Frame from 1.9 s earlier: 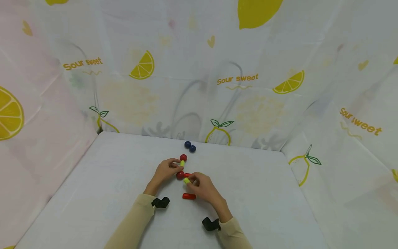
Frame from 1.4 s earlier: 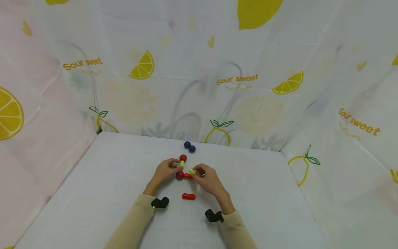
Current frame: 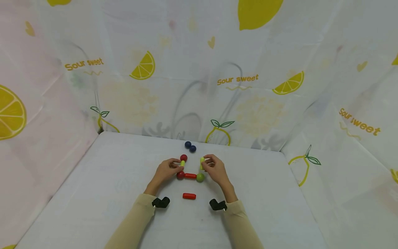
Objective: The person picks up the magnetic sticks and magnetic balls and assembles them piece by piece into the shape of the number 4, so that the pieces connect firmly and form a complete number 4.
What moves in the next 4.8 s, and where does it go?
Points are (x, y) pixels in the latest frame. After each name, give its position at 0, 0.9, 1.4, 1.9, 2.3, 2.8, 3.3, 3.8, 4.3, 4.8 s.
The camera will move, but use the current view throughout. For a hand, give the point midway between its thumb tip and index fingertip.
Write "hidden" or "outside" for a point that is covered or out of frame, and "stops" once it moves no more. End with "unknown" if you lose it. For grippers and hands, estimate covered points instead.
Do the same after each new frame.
right hand: (199, 161) (199, 164) (199, 165) (199, 165) (200, 165) (199, 159) (198, 153) (193, 150) (188, 149) (190, 151)

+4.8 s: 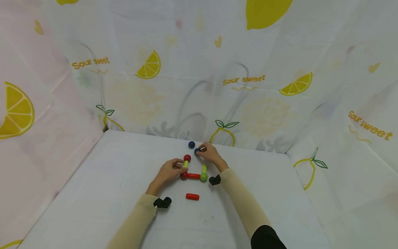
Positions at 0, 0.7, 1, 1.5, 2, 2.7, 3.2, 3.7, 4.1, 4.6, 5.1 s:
blue magnetic ball: (198, 151) (203, 158) (205, 158) stops
right hand: (194, 151) (201, 157) (202, 158) stops

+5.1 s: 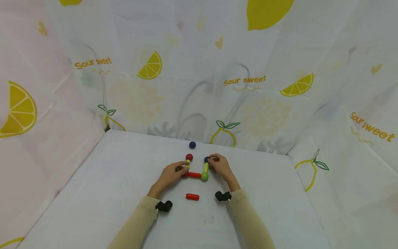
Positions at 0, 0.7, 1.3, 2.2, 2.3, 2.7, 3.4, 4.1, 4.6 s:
red magnetic stick: (192, 197) (192, 197) (192, 197) (192, 197) (192, 197) (191, 196) (194, 191) (203, 189) (211, 184)
right hand: (205, 159) (209, 171) (210, 194) (193, 198) (193, 198) (190, 198) (193, 195) (202, 191) (210, 187)

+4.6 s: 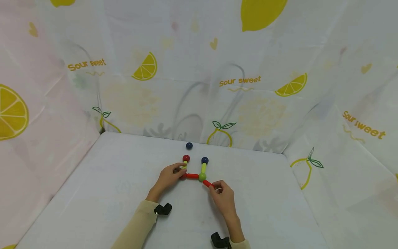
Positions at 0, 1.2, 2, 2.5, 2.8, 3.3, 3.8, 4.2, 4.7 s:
left hand: (183, 169) (183, 168) (182, 168) (182, 167) (182, 167) (182, 166) (181, 153) (182, 145) (187, 144)
right hand: (207, 187) (199, 189) (202, 183) (199, 177) stops

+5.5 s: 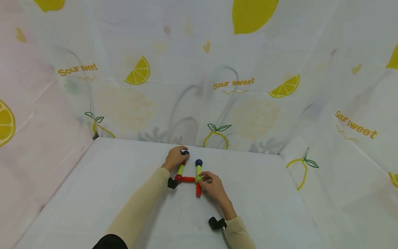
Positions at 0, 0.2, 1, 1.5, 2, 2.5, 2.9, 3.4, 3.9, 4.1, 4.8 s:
blue magnetic ball: (186, 154) (186, 154) (177, 150) (178, 160) (188, 182) (195, 195) (196, 199) stops
left hand: (185, 153) (183, 154) (174, 151) (176, 161) (187, 184) (193, 196) (194, 200) (196, 200) (193, 195) (187, 186) (177, 178)

